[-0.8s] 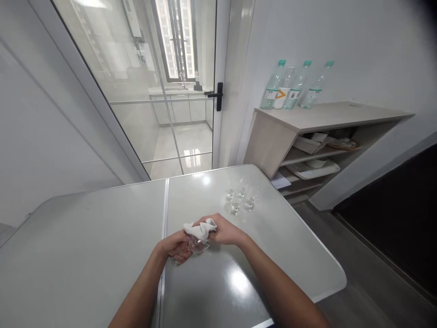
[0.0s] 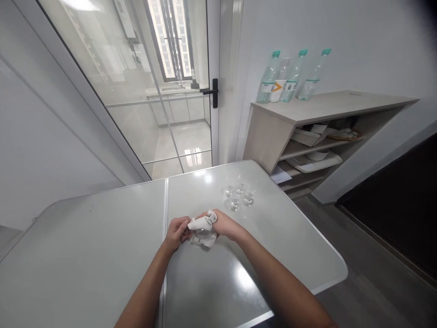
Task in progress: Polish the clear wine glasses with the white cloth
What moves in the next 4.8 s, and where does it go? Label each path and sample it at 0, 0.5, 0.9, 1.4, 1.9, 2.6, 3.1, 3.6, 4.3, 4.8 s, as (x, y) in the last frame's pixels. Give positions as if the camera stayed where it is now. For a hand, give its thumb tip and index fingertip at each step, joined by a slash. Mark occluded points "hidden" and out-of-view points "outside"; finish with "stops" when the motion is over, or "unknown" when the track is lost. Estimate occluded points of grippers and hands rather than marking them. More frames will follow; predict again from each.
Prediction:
white cloth: (203, 228) (199, 230) (201, 225) (201, 224) (193, 238) (194, 222) (191, 244) (191, 234) (211, 205) (214, 204)
clear wine glass: (198, 236) (192, 234) (195, 231) (195, 229) (194, 229) (192, 229) hidden hidden (193, 206) (194, 210)
left hand: (190, 220)/(190, 232) (187, 217)/(185, 226) (193, 221)/(191, 228) (185, 219)/(186, 225) (188, 222)/(187, 228) (178, 219)/(181, 224) (183, 220)/(182, 228) (186, 219)/(184, 226) (186, 215)/(191, 220) (191, 221)/(188, 230)
right hand: (207, 225)/(196, 225) (204, 229)/(193, 230) (205, 223)/(196, 224) (202, 226)/(194, 221) (195, 232)/(188, 233) (194, 225)/(188, 221) (189, 242)/(186, 243) (195, 227)/(187, 225) (205, 213)/(206, 194) (206, 209)/(194, 213)

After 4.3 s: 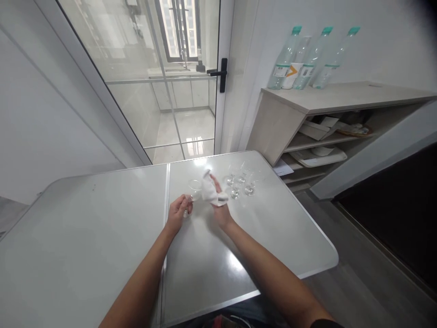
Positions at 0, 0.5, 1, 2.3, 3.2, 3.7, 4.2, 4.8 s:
white cloth: (212, 190) (215, 189) (189, 201) (202, 198) (193, 214) (209, 197) (203, 201) (210, 196)
clear wine glass: (194, 191) (195, 195) (192, 196) (210, 187) (187, 201) (178, 197) (185, 202) (186, 201)
left hand: (187, 199)/(192, 204) (192, 205)/(188, 214) (190, 200)/(194, 204) unknown
right hand: (207, 197)/(208, 179) (207, 194)/(195, 198) (199, 205)/(195, 189) (201, 196)/(201, 196) (191, 215)/(193, 213) (208, 199)/(208, 192) (203, 194)/(200, 198) (208, 200)/(210, 199)

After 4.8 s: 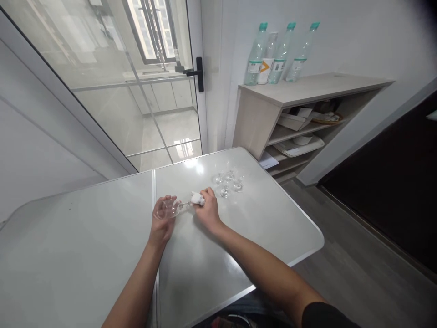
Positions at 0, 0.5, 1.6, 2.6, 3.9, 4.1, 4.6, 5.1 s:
white cloth: (197, 199) (182, 224) (234, 222) (242, 213) (244, 213) stops
clear wine glass: (172, 208) (175, 210) (234, 202) (238, 196) hidden hidden hidden hidden
bunch of clear wine glasses: (227, 181) (227, 181) (227, 181) (232, 182) (222, 189) (209, 194) (124, 227) (101, 245)
left hand: (169, 220)/(162, 201) (168, 220)/(171, 198) (171, 202)/(177, 198) (240, 180)/(244, 167) (223, 186)/(230, 185) (206, 187)/(213, 186) (111, 231)/(120, 223) (88, 252)/(93, 241)
right hand: (196, 202)/(198, 202) (188, 231)/(182, 221) (241, 228)/(232, 209) (248, 219)/(240, 207) (250, 217)/(243, 211) (251, 218)/(244, 213) (248, 218)/(243, 214) (247, 217)/(242, 212)

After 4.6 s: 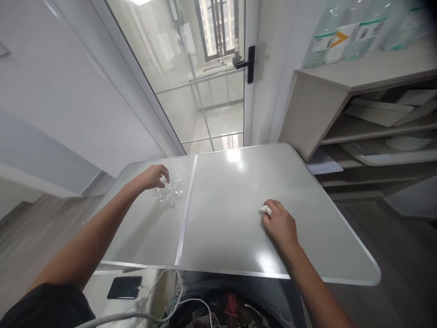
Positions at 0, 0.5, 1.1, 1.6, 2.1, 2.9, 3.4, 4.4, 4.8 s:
white cloth: (266, 210) (267, 211) (267, 209) (259, 228) (253, 219) (232, 238) (255, 232) (237, 184) (234, 183)
bunch of clear wine glasses: (170, 188) (157, 195) stops
clear wine glass: hidden hidden hidden (140, 206) (115, 215) (207, 218) (216, 206) (226, 187) (226, 186)
left hand: (163, 186)/(168, 184) (151, 196)/(154, 191) (114, 194)/(118, 192) (147, 206)/(139, 203) (129, 215)/(118, 211) (219, 228)/(213, 219) (221, 210)/(220, 202) (227, 193)/(225, 180) (227, 194)/(225, 180)
right hand: (269, 214)/(264, 208) (268, 213)/(265, 207) (264, 210)/(265, 202) (264, 217)/(264, 216) (261, 221)/(259, 212) (249, 229)/(239, 221) (273, 218)/(270, 218) (232, 184)/(228, 179) (231, 181)/(228, 179)

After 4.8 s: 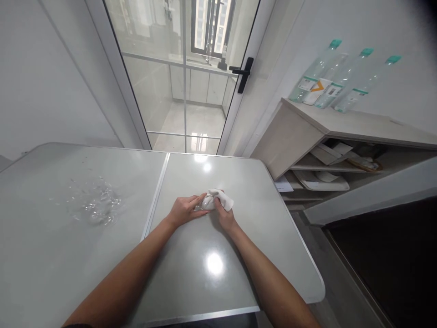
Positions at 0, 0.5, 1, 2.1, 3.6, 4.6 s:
white cloth: (218, 200) (217, 209) (216, 203) (215, 202) (213, 206) (213, 208)
clear wine glass: (206, 201) (203, 203) (202, 202) (201, 207) stops
left hand: (206, 210)/(207, 193) (205, 210)/(205, 194) (206, 213)/(204, 195) (198, 217)/(198, 201) stops
right hand: (215, 198)/(211, 194) (209, 209)/(205, 199) (212, 206)/(209, 194) stops

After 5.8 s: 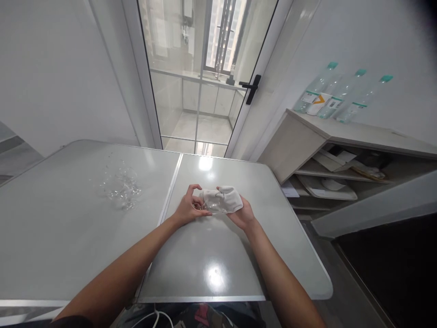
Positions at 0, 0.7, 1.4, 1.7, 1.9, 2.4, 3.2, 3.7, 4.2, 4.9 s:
white cloth: (225, 199) (219, 212) (219, 209) (217, 208) (216, 206) (215, 211) (219, 214) (210, 218) (219, 201) (221, 208)
clear wine glass: (212, 202) (212, 209) (212, 210) (211, 206) (210, 210) (214, 204) (216, 207) (204, 216) (216, 208) (217, 212)
left hand: (211, 215)/(199, 193) (212, 219)/(204, 204) (213, 220)/(202, 209) (209, 215)/(200, 206) (210, 220)/(202, 208) (206, 209)/(204, 205) (209, 212)/(205, 207) (208, 219)/(203, 221) (209, 211)/(208, 210) (209, 214)/(209, 213)
right hand: (233, 191)/(217, 188) (218, 214)/(211, 210) (219, 212)/(212, 210) (215, 209)/(216, 213) (215, 209)/(210, 206) (215, 203)/(216, 207) (217, 203)/(218, 209) (215, 222)/(212, 224) (220, 206)/(215, 202) (221, 211)/(214, 208)

